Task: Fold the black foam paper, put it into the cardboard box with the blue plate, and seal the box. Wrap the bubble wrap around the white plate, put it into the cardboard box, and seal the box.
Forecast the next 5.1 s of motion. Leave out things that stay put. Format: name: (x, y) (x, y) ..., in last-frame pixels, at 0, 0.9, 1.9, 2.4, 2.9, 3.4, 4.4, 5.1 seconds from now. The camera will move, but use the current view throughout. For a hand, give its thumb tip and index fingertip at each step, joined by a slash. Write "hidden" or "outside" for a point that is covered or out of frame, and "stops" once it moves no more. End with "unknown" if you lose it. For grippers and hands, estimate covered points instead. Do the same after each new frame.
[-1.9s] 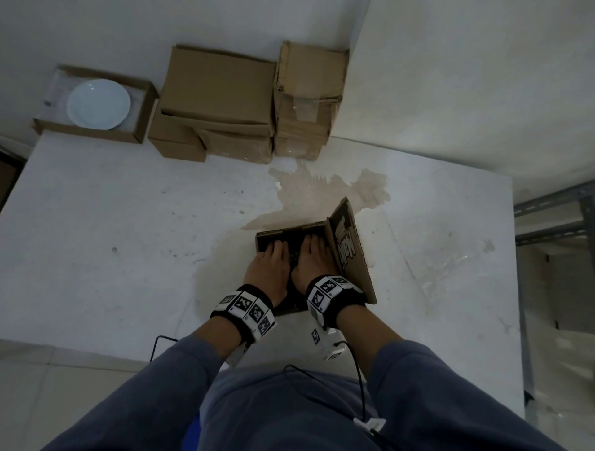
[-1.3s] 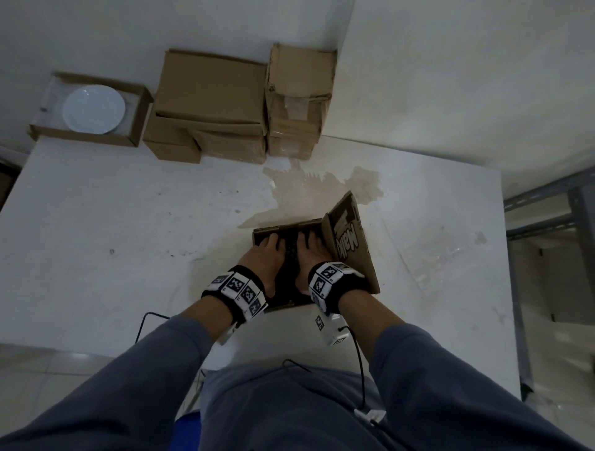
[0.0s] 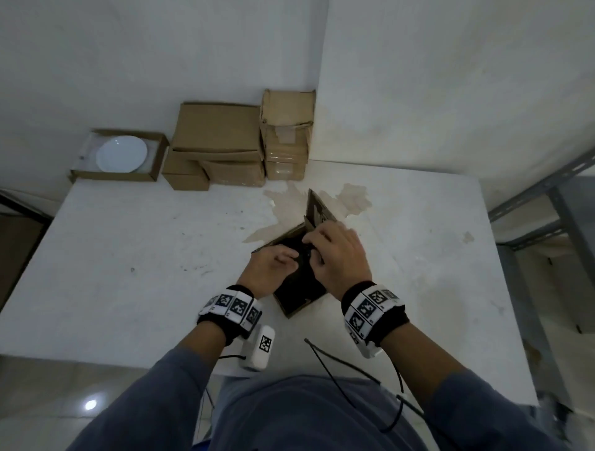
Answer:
square cardboard box with white label: (297, 260) (309, 259) (307, 259) (306, 259) (302, 258) (302, 256) (308, 253) (266, 239)
left hand: (292, 265)/(294, 258) (276, 260)/(299, 272) (291, 291)/(293, 293) (292, 289)/(292, 296) (281, 306)/(289, 302) (287, 306)/(287, 305) (295, 295)/(287, 255) (227, 291)/(227, 268)
right hand: (318, 252)/(309, 243) (334, 288)/(333, 275) (321, 305)/(314, 291) (322, 308)/(316, 290) (295, 297)/(300, 283) (296, 295)/(299, 282) (297, 296)/(302, 278) (259, 263)/(283, 233)

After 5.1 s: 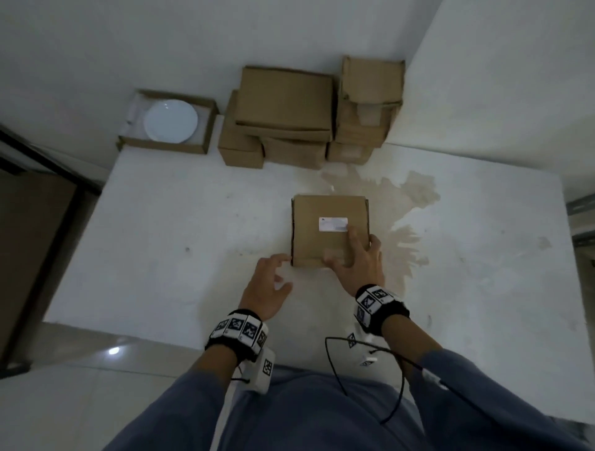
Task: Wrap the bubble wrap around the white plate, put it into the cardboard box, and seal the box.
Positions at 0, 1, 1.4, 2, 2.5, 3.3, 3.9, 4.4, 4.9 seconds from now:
square cardboard box with white label: (330, 230) (316, 194) stops
flat cardboard box with white-lined lid: (170, 124) (147, 113) (157, 137) (217, 256) (288, 281) (390, 291) stops
white plate: (171, 121) (171, 121) (173, 144) (225, 256) (290, 279) (389, 289) stops
clear bubble wrap sheet: (502, 260) (502, 260) (502, 260) (502, 260) (502, 260) (502, 260) (445, 266) (390, 273) (379, 288)
left hand: (291, 283)/(292, 259) (161, 166)/(164, 144) (172, 178)/(172, 172) (217, 287)/(232, 286) (286, 316)/(304, 316) (407, 335)/(417, 327) (451, 296)/(436, 279) (379, 272)/(376, 267) (345, 307)/(333, 280)
right hand: (325, 257)/(351, 226) (233, 233)/(234, 213) (240, 251)/(235, 216) (317, 313)/(311, 304) (412, 419)/(407, 414) (479, 294)/(487, 284) (484, 290)/(477, 282) (451, 329)/(450, 325) (438, 344)/(437, 331)

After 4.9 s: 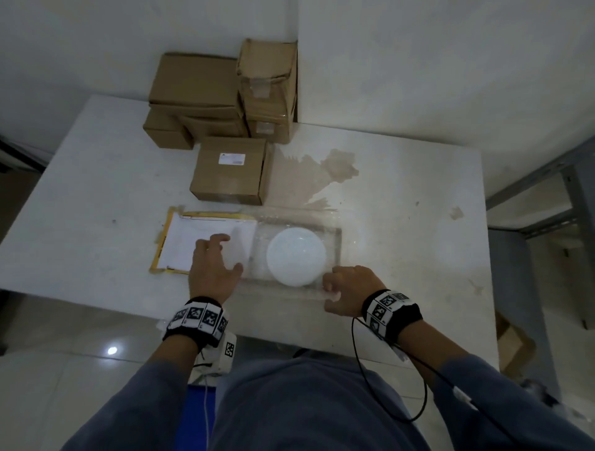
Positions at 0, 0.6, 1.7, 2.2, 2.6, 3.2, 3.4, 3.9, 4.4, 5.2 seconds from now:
clear bubble wrap sheet: (284, 253) (296, 254) stops
left hand: (241, 266)/(229, 240) (273, 273)/(284, 226) (290, 283)/(298, 232) (282, 284)/(297, 233) (279, 282)/(298, 232) (290, 285)/(297, 232) (289, 287)/(298, 229) (285, 287)/(298, 227) (291, 286)/(301, 225) (265, 256)/(271, 237)
right hand: (326, 300)/(330, 290) (301, 284)/(314, 232) (290, 280)/(306, 229) (292, 291)/(306, 231) (290, 288)/(302, 230) (291, 289)/(302, 227) (291, 273)/(302, 225) (291, 247)/(300, 222) (302, 249)/(313, 229) (319, 255)/(326, 244)

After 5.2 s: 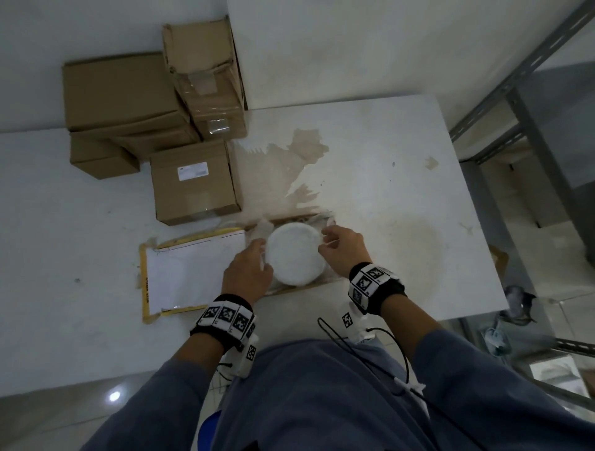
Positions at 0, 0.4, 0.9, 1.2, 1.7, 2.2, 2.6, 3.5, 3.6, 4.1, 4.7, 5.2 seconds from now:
left hand: (267, 265)/(265, 243) (258, 281)/(260, 255) (264, 282)/(268, 233) (261, 276)/(270, 234) (262, 278)/(271, 234) (261, 282)/(270, 234) (264, 277)/(271, 229) (271, 286)/(273, 238) (268, 288)/(273, 238) (286, 283)/(275, 239) (299, 285)/(279, 240) (300, 284)/(282, 230)
right hand: (321, 246)/(323, 232) (335, 262)/(318, 239) (330, 273)/(315, 238) (323, 273)/(307, 237) (324, 267)/(303, 232) (333, 263)/(324, 222) (320, 267)/(311, 220) (318, 277)/(308, 222) (319, 276)/(309, 223) (314, 278)/(308, 222) (310, 283)/(308, 222) (299, 285)/(307, 221)

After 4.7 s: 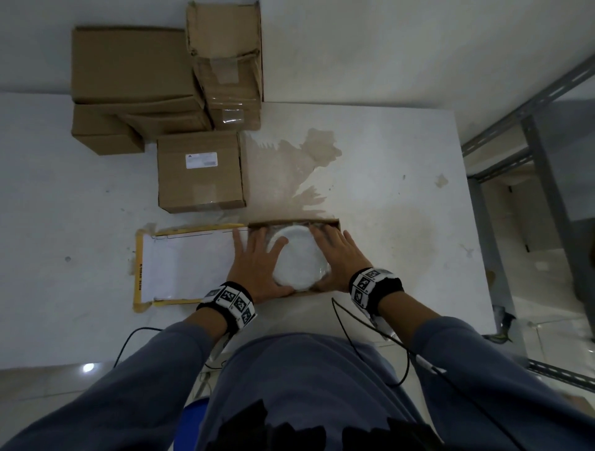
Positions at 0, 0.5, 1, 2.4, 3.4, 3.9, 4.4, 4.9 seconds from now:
flat cardboard box with white-lined lid: (294, 257) (294, 257) (294, 258) (232, 291) (239, 294) (245, 294) stops
white plate: (297, 257) (297, 257) (297, 257) (236, 288) (246, 300) hidden hidden hidden
clear bubble wrap sheet: (297, 257) (298, 258) (296, 258) (231, 290) (257, 305) hidden hidden hidden
left hand: (298, 290)/(282, 241) (298, 288)/(286, 232) (288, 283)/(278, 236) (151, 318)/(123, 329) (197, 319)/(197, 312) (265, 320)/(237, 320) (282, 318)/(279, 328) (280, 318)/(273, 329)
right hand: (308, 288)/(313, 227) (298, 290)/(312, 226) (305, 281)/(316, 224) (269, 280)/(276, 276) (217, 200)/(213, 243) (281, 278)/(257, 255) (287, 272)/(277, 253) (289, 268)/(287, 253)

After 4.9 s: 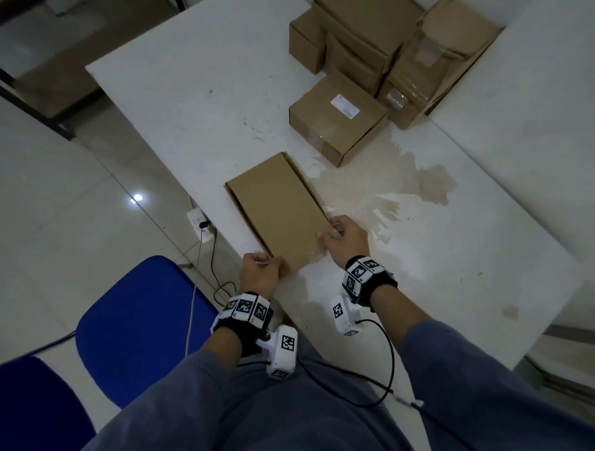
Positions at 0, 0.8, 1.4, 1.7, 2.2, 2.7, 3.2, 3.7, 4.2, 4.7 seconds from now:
flat cardboard box with white-lined lid: (280, 211) (280, 209) (280, 207) (279, 204) (280, 192) (278, 184) (271, 171) (269, 169) (255, 146) outside
left hand: (279, 255)/(267, 257) (285, 262)/(265, 254) (282, 263)/(264, 249) (287, 261)/(256, 219) (270, 250)/(254, 206) (251, 230)/(262, 199) (236, 195)/(265, 146) (233, 184)/(271, 153) (265, 122)/(266, 118) (245, 67)/(247, 61)
right hand: (322, 231)/(331, 222) (333, 236)/(331, 219) (333, 225)/(331, 218) (335, 231)/(320, 204) (330, 226)/(313, 202) (306, 220)/(313, 184) (266, 224)/(283, 157) (263, 215)/(279, 153) (241, 190)/(274, 146) (304, 29)/outside

